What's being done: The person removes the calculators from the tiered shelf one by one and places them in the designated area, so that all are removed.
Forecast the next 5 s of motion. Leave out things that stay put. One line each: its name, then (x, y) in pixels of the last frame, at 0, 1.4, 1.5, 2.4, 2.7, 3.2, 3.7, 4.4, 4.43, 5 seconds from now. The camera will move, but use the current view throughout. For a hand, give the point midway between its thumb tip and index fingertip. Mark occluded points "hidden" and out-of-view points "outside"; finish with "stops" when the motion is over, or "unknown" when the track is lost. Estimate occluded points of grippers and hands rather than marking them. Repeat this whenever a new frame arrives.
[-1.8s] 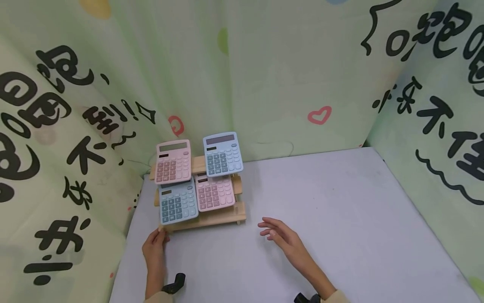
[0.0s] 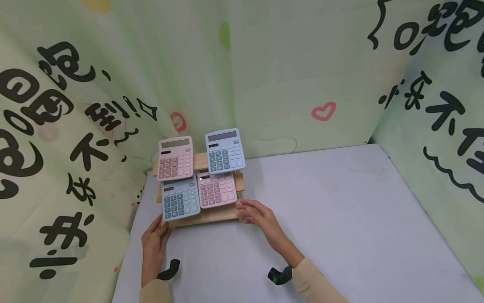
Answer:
pink calculator: (216, 187) (216, 187) (216, 187) (217, 188) (217, 190) (217, 191) (217, 191) (219, 195) (220, 195) (228, 197)
right hand: (249, 203) (241, 193) (241, 193) (241, 196) (241, 197) (240, 195) (240, 193) (242, 197) (242, 197) (251, 200)

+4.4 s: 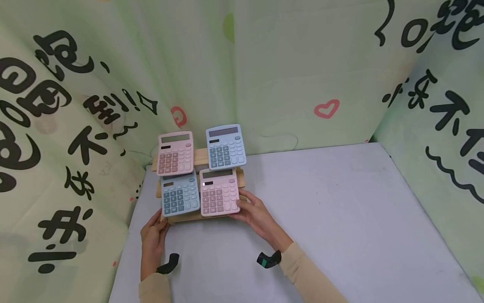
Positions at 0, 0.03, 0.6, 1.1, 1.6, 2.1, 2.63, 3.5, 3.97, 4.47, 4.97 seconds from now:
pink calculator: (219, 192) (220, 192) (228, 194) (242, 195) (267, 191) (295, 189) (316, 185) (339, 187) (347, 182) (354, 181) (354, 181)
right hand: (242, 194) (242, 194) (251, 197) (265, 198) (289, 196) (317, 194) (337, 190) (363, 191) (372, 188) (375, 184) (376, 183)

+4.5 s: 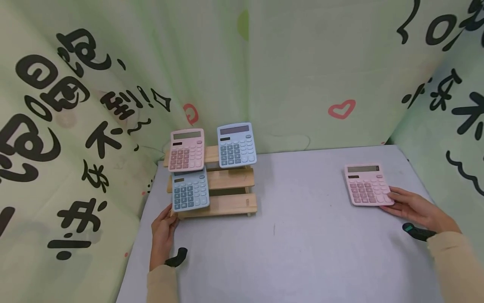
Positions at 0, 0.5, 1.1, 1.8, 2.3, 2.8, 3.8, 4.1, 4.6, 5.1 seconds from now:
right hand: (390, 189) (391, 188) (392, 191) (392, 191) (390, 183) (365, 169) (314, 156) (300, 155) (282, 150) (267, 145)

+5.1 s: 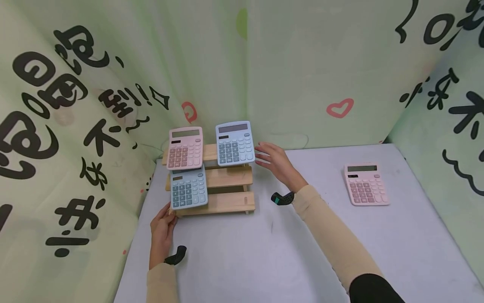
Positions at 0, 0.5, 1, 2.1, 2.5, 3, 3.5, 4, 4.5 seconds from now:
blue calculator: (235, 143) (235, 143) (235, 143) (241, 143) (246, 143) (248, 145) (258, 144) (268, 148) (276, 156)
right hand: (266, 144) (256, 140) (255, 139) (261, 139) (266, 140) (269, 141) (278, 140) (288, 144) (296, 152)

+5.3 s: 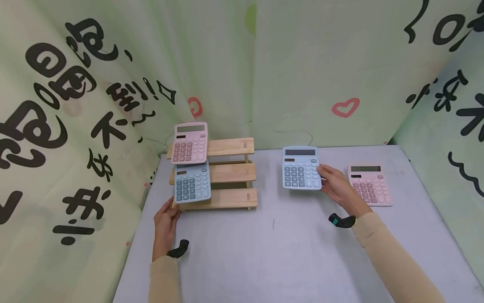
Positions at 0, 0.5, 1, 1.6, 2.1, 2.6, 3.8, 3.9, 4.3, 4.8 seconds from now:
blue calculator: (302, 167) (314, 178) (322, 182) stops
right hand: (322, 164) (334, 172) (343, 177) (345, 177) (345, 177) (343, 181) (339, 178) (336, 177) (316, 176) (285, 185)

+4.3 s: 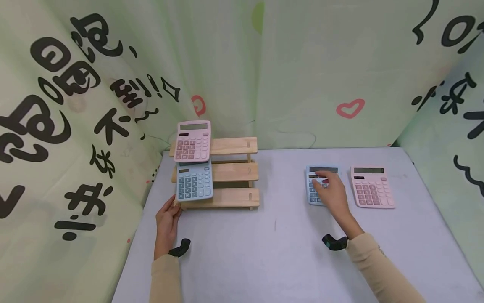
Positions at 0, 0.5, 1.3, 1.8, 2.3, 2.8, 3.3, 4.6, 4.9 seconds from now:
blue calculator: (194, 180) (194, 180) (194, 180) (194, 180) (194, 180) (194, 180) (199, 184) (215, 186) (225, 185)
right hand: (319, 177) (288, 185) (242, 191) (227, 188) (219, 185) (216, 186) (219, 191) (238, 194) (249, 194)

